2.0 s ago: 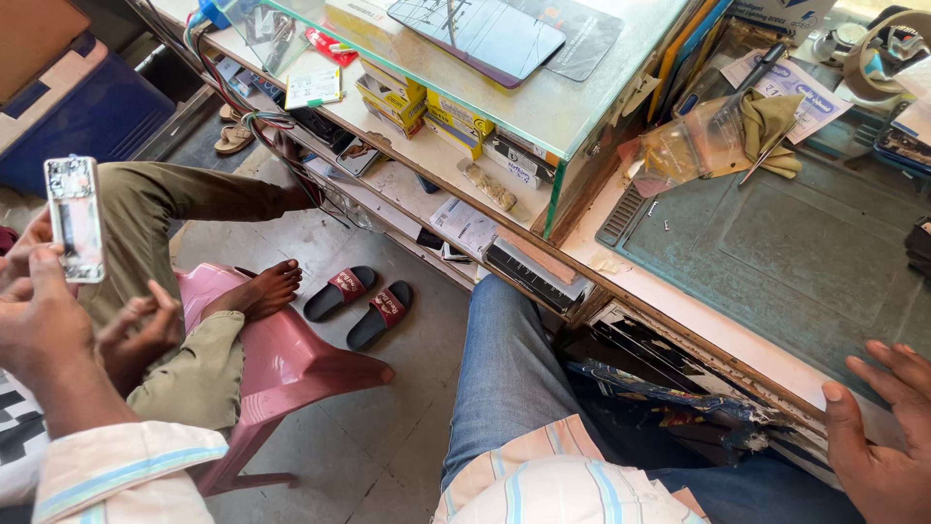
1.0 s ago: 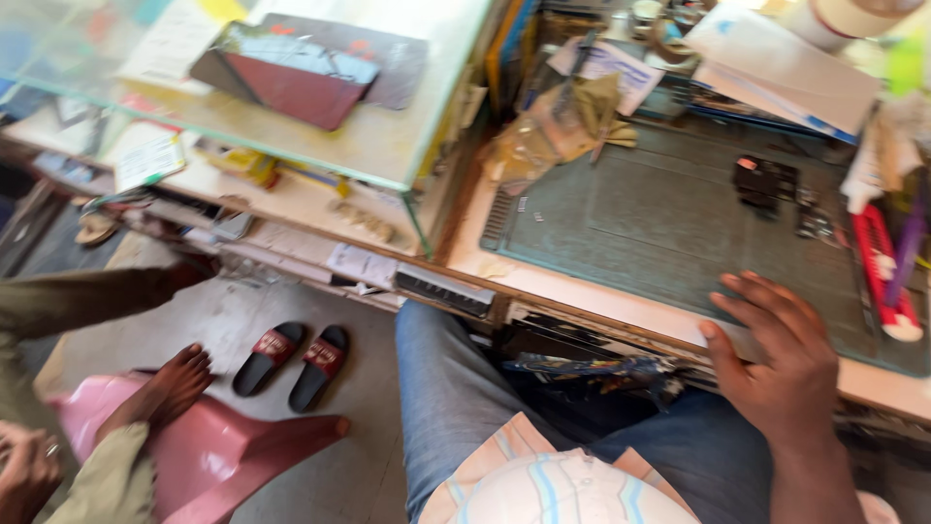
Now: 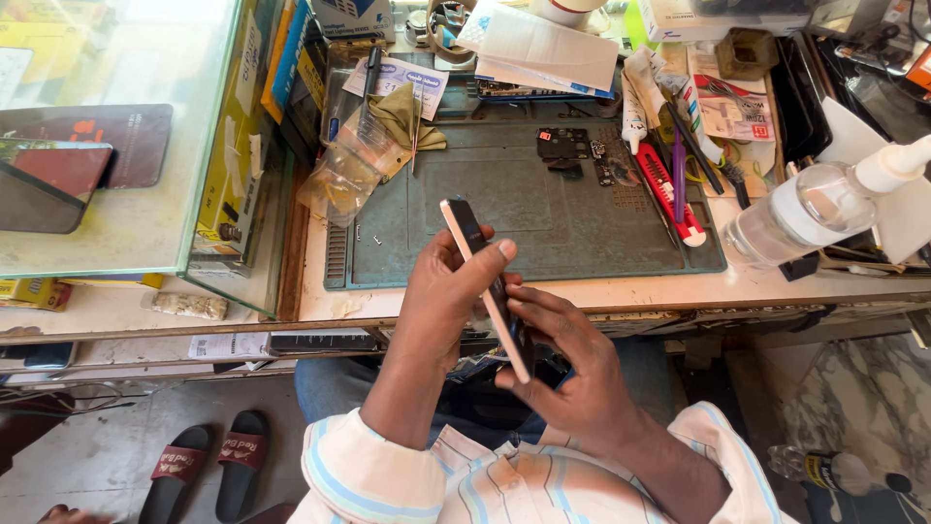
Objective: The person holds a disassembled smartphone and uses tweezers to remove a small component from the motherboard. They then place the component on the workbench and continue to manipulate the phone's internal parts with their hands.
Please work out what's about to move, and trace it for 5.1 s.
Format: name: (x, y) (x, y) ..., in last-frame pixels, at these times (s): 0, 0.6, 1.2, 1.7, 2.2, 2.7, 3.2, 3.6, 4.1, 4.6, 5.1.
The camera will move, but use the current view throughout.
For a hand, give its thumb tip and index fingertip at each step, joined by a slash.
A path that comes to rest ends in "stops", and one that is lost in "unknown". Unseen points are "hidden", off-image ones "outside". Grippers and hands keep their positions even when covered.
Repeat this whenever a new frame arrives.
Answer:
disassembled smartphone frame: (484, 291) (520, 266) (505, 282) (491, 288) (481, 213) (475, 206) (479, 209) stops
left hand: (503, 246)/(488, 232) (487, 257)/(458, 225) (475, 271)/(448, 242) (494, 280)/(486, 233) (481, 195)/(489, 149) (478, 194)/(480, 157) (483, 203)/(482, 163) (487, 203)/(490, 167) (470, 197)/(479, 160) (464, 190)/(487, 156) (470, 192)/(490, 156)
right hand: (496, 383)/(510, 302) (566, 331)/(543, 302) (579, 328)/(556, 293) (574, 329)/(545, 299) (578, 271)/(573, 251) (553, 248)/(555, 234) (547, 250)/(553, 237) (547, 250)/(554, 235) (560, 252)/(557, 240) (561, 254)/(558, 243) (571, 255)/(564, 247)

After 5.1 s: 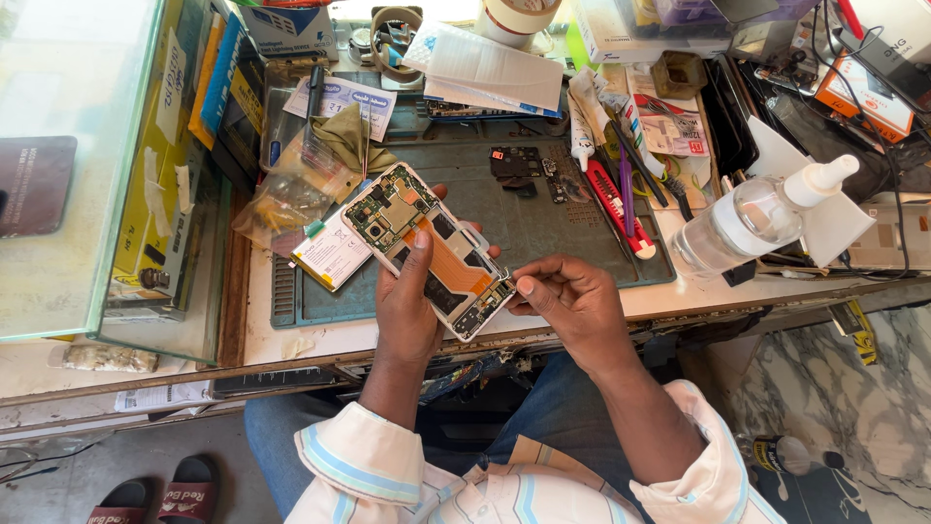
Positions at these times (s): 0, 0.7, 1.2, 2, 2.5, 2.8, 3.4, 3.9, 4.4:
disassembled smartphone frame: (428, 252) (449, 259) (467, 258) (485, 245) (493, 258) (499, 261) (493, 258) (466, 240) (437, 264)
phone display panel: hidden hidden hidden hidden hidden hidden (526, 244) (514, 259) (540, 223)
left hand: (419, 233)/(438, 193) (447, 238)/(467, 199) (472, 240)/(452, 212) (534, 251)/(451, 194) (540, 272)/(465, 205) (551, 279)/(481, 206) (548, 274)/(480, 200) (527, 259)/(423, 175) (465, 256)/(437, 215)
right hand: (525, 286)/(518, 278) (533, 297)/(510, 285) (536, 313)/(514, 285) (524, 344)/(516, 297) (527, 327)/(493, 290) (532, 336)/(497, 292) (531, 336)/(503, 286) (537, 331)/(506, 273) (598, 262)/(539, 253)

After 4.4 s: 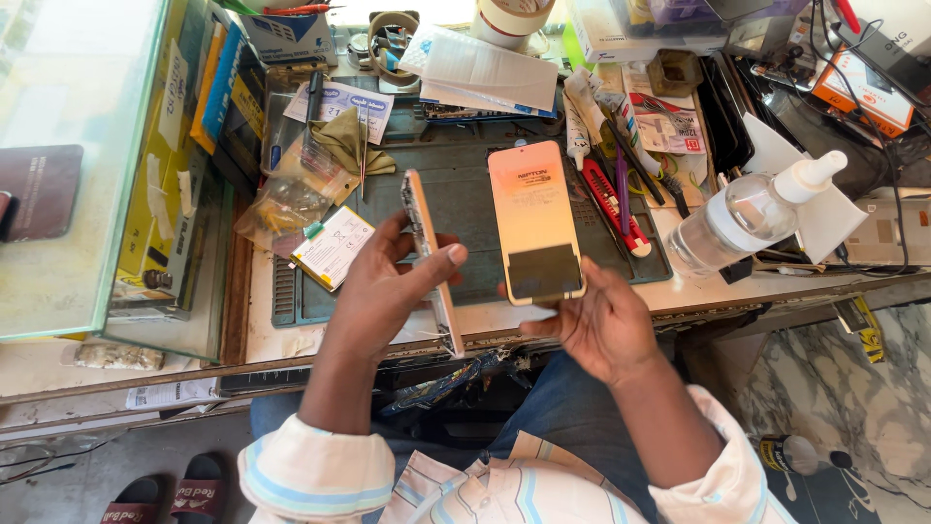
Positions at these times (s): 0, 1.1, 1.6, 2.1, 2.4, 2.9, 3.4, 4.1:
disassembled smartphone frame: (433, 262) (426, 262) (425, 258) (421, 241) (442, 224) (444, 221) (449, 224) (457, 228)
phone display panel: (534, 221) (492, 67) stops
left hand: (459, 254)/(434, 215) (439, 245)/(422, 210) (440, 243)/(419, 211) (423, 222)/(354, 201) (410, 218)/(370, 191) (405, 226)/(384, 214) (426, 222)/(394, 219) (444, 227)/(398, 222)
right hand: (592, 259)/(534, 251) (475, 63)/(459, 70) (462, 89)/(445, 96) (467, 328)/(472, 281) (501, 280)/(498, 258) (516, 249)/(505, 230) (520, 258)/(509, 235) (521, 259)/(508, 235)

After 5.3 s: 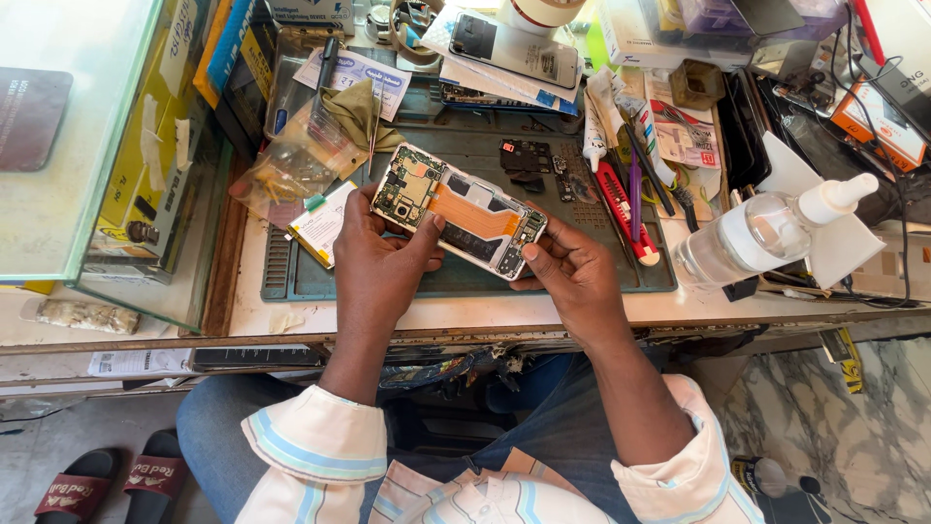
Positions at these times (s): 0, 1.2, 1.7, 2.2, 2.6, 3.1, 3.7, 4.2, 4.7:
disassembled smartphone frame: (458, 211) (460, 212) (462, 211) (460, 213) (464, 216) (474, 229) (467, 244) (481, 249) (487, 253)
left hand: (436, 216)/(389, 185) (436, 221)/(388, 183) (436, 225)/(388, 183) (435, 229)/(381, 177) (437, 224)/(387, 178) (445, 218)/(419, 201) (440, 237)/(433, 227) (458, 265)/(448, 244) (469, 271)/(457, 248)
right hand: (526, 247)/(523, 207) (531, 245)/(524, 209) (530, 245)/(522, 210) (529, 245)/(523, 207) (537, 239)/(536, 196) (556, 232)/(547, 195) (533, 234)/(547, 232) stops

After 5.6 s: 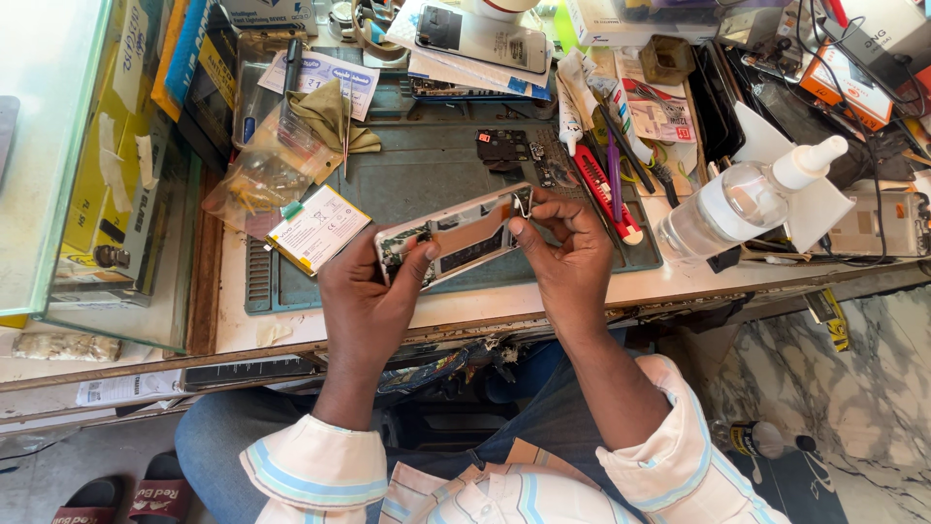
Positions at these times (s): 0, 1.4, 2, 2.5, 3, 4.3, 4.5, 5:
left hand: (429, 246)/(422, 233) (434, 252)/(426, 240) (452, 266)/(436, 247) (458, 269)/(443, 248) (444, 258)/(433, 244) (449, 233)/(407, 178) (483, 282)/(424, 174) (475, 277)/(430, 196)
right hand: (516, 228)/(534, 215) (510, 228)/(519, 221) (515, 226)/(518, 221) (518, 224)/(520, 215) (518, 227)/(527, 223) (528, 243)/(533, 200) (525, 240)/(533, 202) (528, 235)/(531, 220)

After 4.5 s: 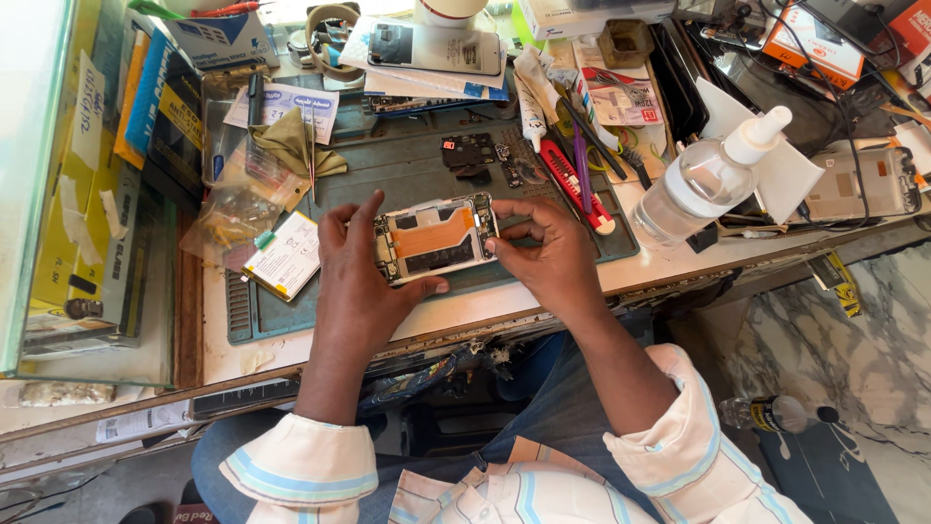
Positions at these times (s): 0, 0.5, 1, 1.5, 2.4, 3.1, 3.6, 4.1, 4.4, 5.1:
metal tweezers: (313, 160) (313, 160) (313, 160) (313, 160) (313, 160) (313, 160) (313, 160) (316, 129) (319, 108) (494, 82)
left hand: (447, 289)/(375, 191) (440, 285)/(385, 211) stops
right hand: (488, 243)/(491, 204) (489, 237)/(490, 222) (488, 240)/(494, 231) (489, 233)/(487, 201) (509, 222)/(507, 200) (566, 211)/(570, 198) (388, 175)/(377, 164) (299, 143)/(300, 145) (319, 98)/(317, 87) (495, 77)/(503, 31)

